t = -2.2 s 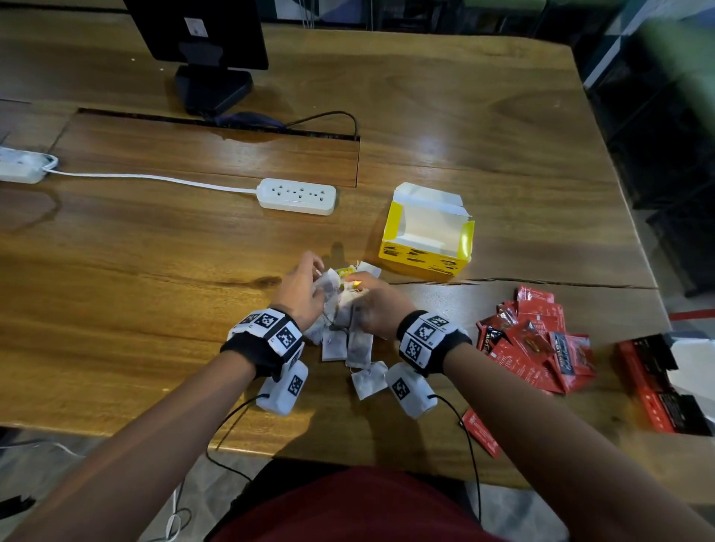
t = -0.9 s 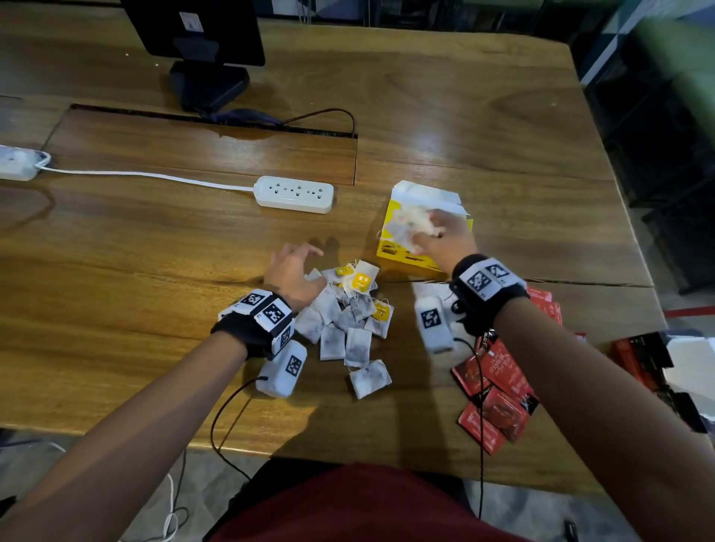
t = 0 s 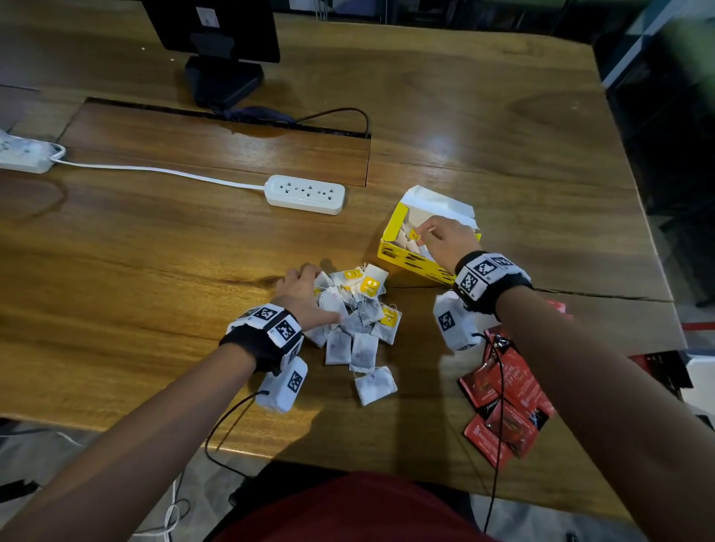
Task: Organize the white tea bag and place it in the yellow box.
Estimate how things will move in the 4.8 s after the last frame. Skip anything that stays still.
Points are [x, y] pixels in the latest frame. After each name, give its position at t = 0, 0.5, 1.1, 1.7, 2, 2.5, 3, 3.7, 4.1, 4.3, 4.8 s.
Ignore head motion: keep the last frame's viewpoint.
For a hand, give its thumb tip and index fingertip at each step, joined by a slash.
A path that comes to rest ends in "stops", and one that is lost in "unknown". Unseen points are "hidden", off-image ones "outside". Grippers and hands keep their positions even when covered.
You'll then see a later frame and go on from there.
bunch of white tea bags: [352, 291] [350, 291] [346, 295] [337, 287] [359, 284] [370, 277] [411, 241] [436, 226] [414, 234] [423, 239] [422, 240]
yellow tea box: [429, 242] [432, 242] [432, 242] [432, 242] [432, 242] [432, 242] [432, 242] [420, 239] [411, 242] [415, 244] [417, 243]
left hand: [343, 318]/[317, 272] [339, 318]/[327, 284] [332, 320]/[318, 285] [336, 296]/[334, 274] [363, 295]/[360, 273] [371, 292]/[368, 262] [412, 254]/[397, 206] [393, 260]/[409, 258] [395, 265]/[414, 259] [397, 268]/[410, 261] [390, 263]/[406, 263]
right hand: [424, 230]/[420, 237] [376, 301]/[368, 269] [373, 300]/[363, 286] [376, 303]/[377, 280] [376, 303]/[383, 304] [364, 297]/[378, 266] [417, 256]/[420, 238] [447, 235]/[457, 216] [430, 247]/[434, 233] [430, 255]/[443, 238] [439, 243]/[435, 240]

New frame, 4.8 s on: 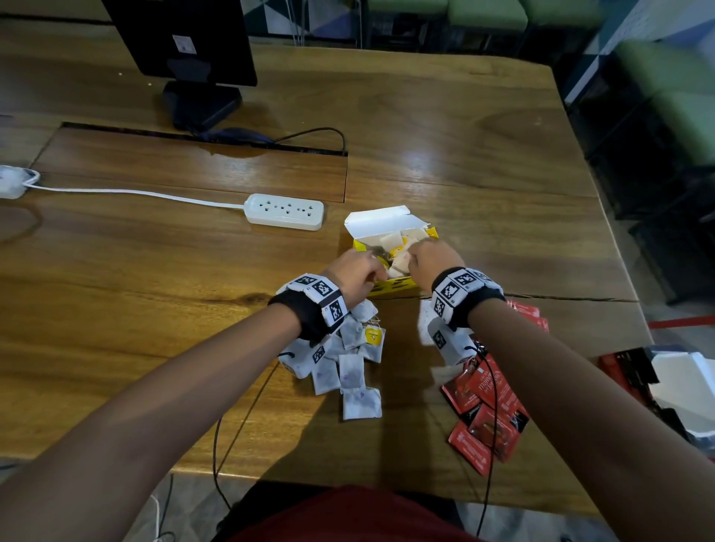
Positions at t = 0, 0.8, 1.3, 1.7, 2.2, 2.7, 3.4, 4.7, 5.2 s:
bunch of white tea bags: [347, 359] [347, 359] [347, 359] [350, 355] [348, 356] [347, 355] [342, 357] [343, 370] [357, 385]
left hand: [369, 276]/[384, 275] [364, 282]/[380, 272] [335, 312]/[317, 304] [334, 307]/[324, 307] [342, 354]/[331, 326] [345, 359]/[335, 338] [328, 370]/[337, 342] [334, 396]/[335, 363] [347, 368]/[351, 337]
right hand: [416, 255]/[411, 252] [397, 261]/[401, 245] [373, 326]/[378, 321] [368, 350]/[377, 321] [360, 332]/[368, 312] [350, 344]/[363, 340] [350, 315]/[356, 308] [348, 328]/[357, 315] [373, 418]/[366, 388]

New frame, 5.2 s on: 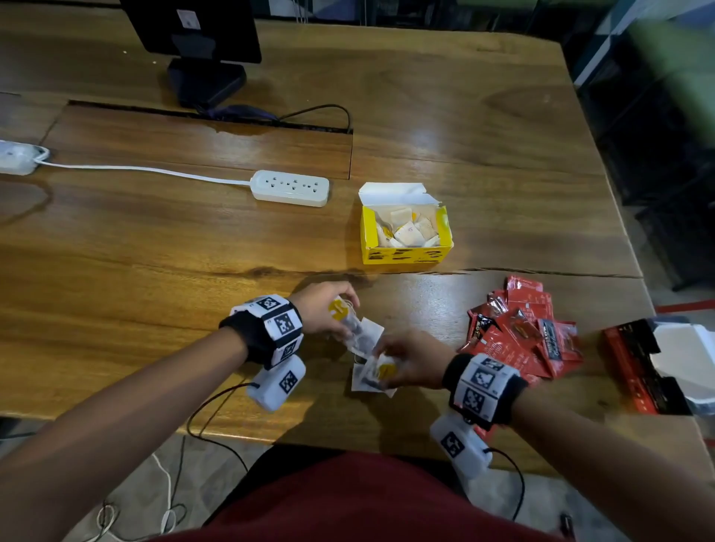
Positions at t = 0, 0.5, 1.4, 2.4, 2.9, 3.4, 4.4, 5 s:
bunch of white tea bags: [364, 345] [378, 349] [393, 308] [443, 220] [452, 219] [417, 232] [413, 238] [413, 247]
left hand: [353, 336]/[357, 307] [367, 344]/[371, 327] [394, 267]/[389, 296] [408, 279]/[425, 245] [433, 279]/[435, 246] [415, 279]/[415, 254] [392, 278]/[402, 242] [395, 243]/[364, 197]
right hand: [378, 383]/[371, 356] [391, 375]/[390, 356] [392, 300]/[395, 302] [436, 223]/[447, 204] [445, 227]/[452, 206] [432, 240]/[428, 216] [404, 264]/[403, 249] [450, 229]/[444, 225]

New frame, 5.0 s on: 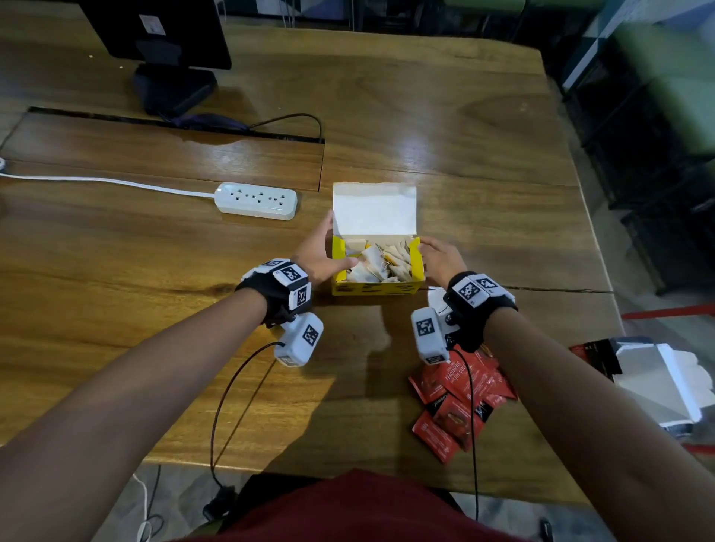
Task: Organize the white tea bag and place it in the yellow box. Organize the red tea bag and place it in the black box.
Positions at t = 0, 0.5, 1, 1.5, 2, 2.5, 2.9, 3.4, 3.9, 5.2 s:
yellow tea box: [378, 260] [375, 264] [373, 264] [354, 235] stops
bunch of red tea bags: [458, 391] [458, 391] [458, 391] [458, 391] [504, 403] [528, 411] [521, 418] [507, 411] [513, 416] [509, 405]
left hand: [356, 260]/[328, 213] [349, 288]/[350, 248] [349, 285]/[350, 254] [341, 260]/[331, 219] [454, 387]/[450, 311] [451, 425]/[451, 335] [446, 410]/[448, 332] [437, 402]/[430, 327] [441, 385]/[430, 321] [438, 358]/[424, 307]
right hand: [416, 245]/[411, 240] [425, 247]/[425, 236] [396, 286]/[398, 257] [397, 272]/[395, 232] [495, 325]/[505, 307] [471, 338]/[492, 319] [443, 364]/[480, 331] [429, 359]/[465, 340] [431, 390]/[444, 343] [479, 426]/[478, 345]

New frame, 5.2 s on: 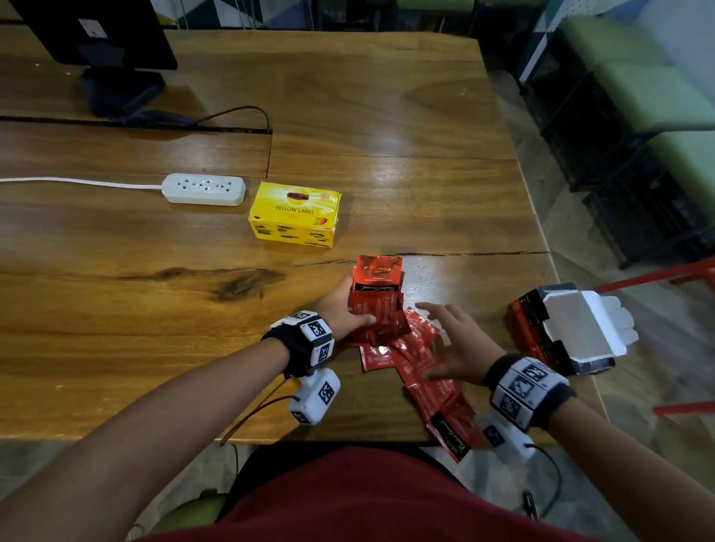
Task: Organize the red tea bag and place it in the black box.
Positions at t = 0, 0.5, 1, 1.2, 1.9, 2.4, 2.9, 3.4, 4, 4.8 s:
bunch of red tea bags: [382, 310] [374, 305] [374, 309] [377, 305] [383, 296] [390, 284] [438, 275] [437, 292] [411, 302] [380, 284]
left hand: [379, 318]/[366, 274] [371, 316]/[357, 270] [369, 318]/[356, 271] [379, 328]/[365, 275] [372, 323]/[367, 270] [380, 311]/[363, 245] [384, 347]/[380, 279] [394, 318]/[380, 293] [363, 294]/[371, 285] [378, 310]/[367, 260]
right hand: [417, 375]/[415, 302] [436, 407]/[417, 357] [400, 355]/[403, 303] [381, 347]/[395, 289] [368, 328]/[388, 274] [377, 312]/[381, 284] [425, 295]/[435, 275] [424, 311]/[437, 294] [408, 326]/[414, 302] [366, 307]/[394, 250]

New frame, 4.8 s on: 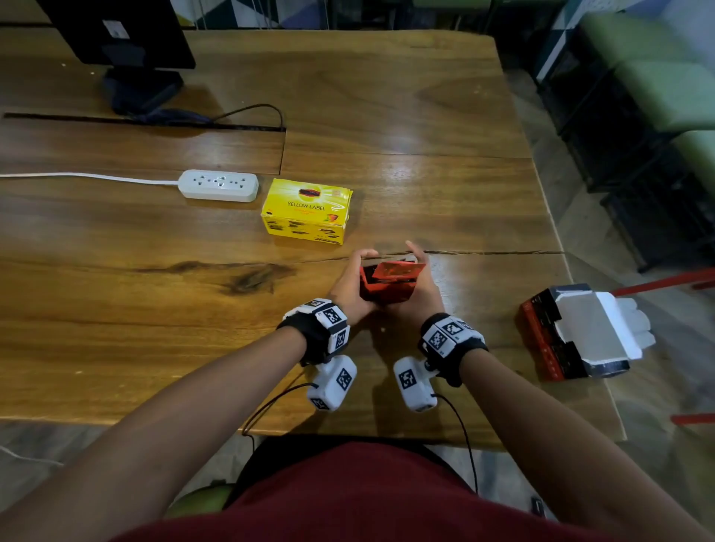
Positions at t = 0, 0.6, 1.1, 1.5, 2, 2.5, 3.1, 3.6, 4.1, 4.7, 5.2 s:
bunch of red tea bags: [389, 280] [392, 279] [386, 285] [383, 285] [394, 288] [386, 283] [387, 279] [385, 280] [374, 282] [387, 283] [379, 281]
right hand: [375, 303]/[404, 247] [379, 312]/[411, 246] [385, 318]/[398, 251] [392, 330]/[369, 273] [404, 315]/[425, 257] [390, 323]/[407, 265] [381, 311]/[405, 244] [386, 310]/[405, 253] [387, 311]/[374, 255] [403, 324]/[424, 266] [387, 322]/[377, 267]

